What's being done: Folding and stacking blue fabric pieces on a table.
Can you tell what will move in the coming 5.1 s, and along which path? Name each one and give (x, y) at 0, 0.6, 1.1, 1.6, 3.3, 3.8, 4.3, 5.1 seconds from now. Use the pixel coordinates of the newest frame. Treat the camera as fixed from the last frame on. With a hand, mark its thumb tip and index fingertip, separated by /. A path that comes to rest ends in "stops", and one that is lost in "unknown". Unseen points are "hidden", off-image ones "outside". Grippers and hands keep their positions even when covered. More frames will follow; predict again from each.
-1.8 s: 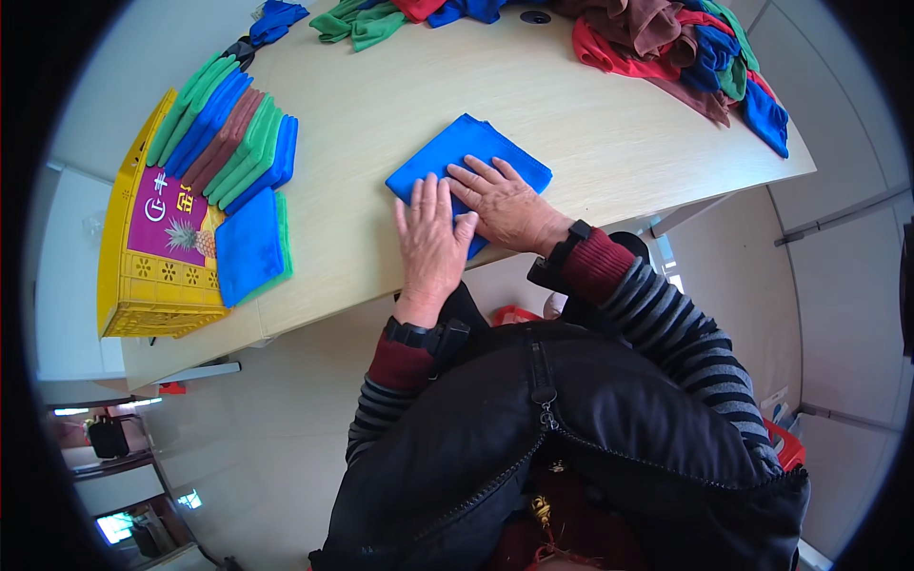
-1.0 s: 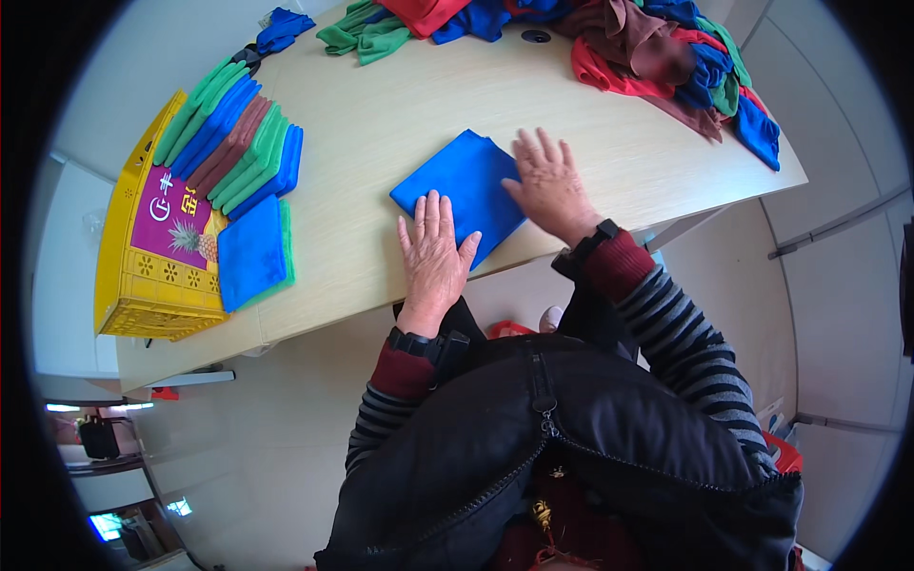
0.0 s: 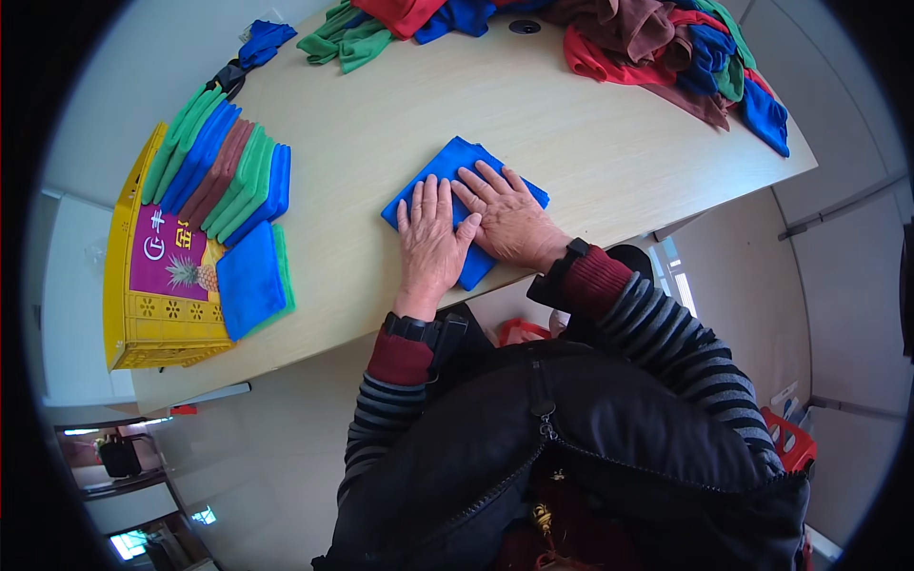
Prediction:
folded blue cloth: (464, 210) (466, 209) (478, 228) (475, 226) hidden hidden hidden (479, 225)
left hand: (475, 217)/(442, 180) (467, 217)/(428, 184) (482, 268)/(444, 241) (496, 230)/(467, 191) (628, 555)/(628, 519) outside/(654, 551) outside/(683, 568) (489, 289)/(455, 307)
right hand: (461, 223)/(457, 181) (464, 220)/(458, 179) (479, 237)/(478, 198) (478, 230)/(480, 186) unknown

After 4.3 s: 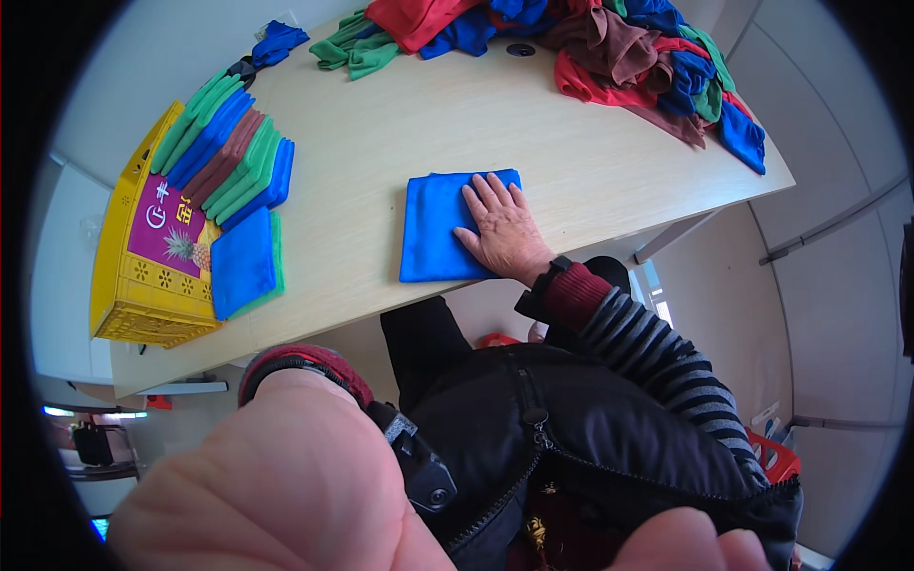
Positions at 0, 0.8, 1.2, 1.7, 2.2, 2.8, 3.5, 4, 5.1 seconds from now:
left hand: (731, 448)/(662, 390) (470, 211)/(441, 246) (457, 208)/(453, 193) (482, 223)/(456, 187) (478, 235)/(452, 196) (461, 236)/(450, 194) unknown

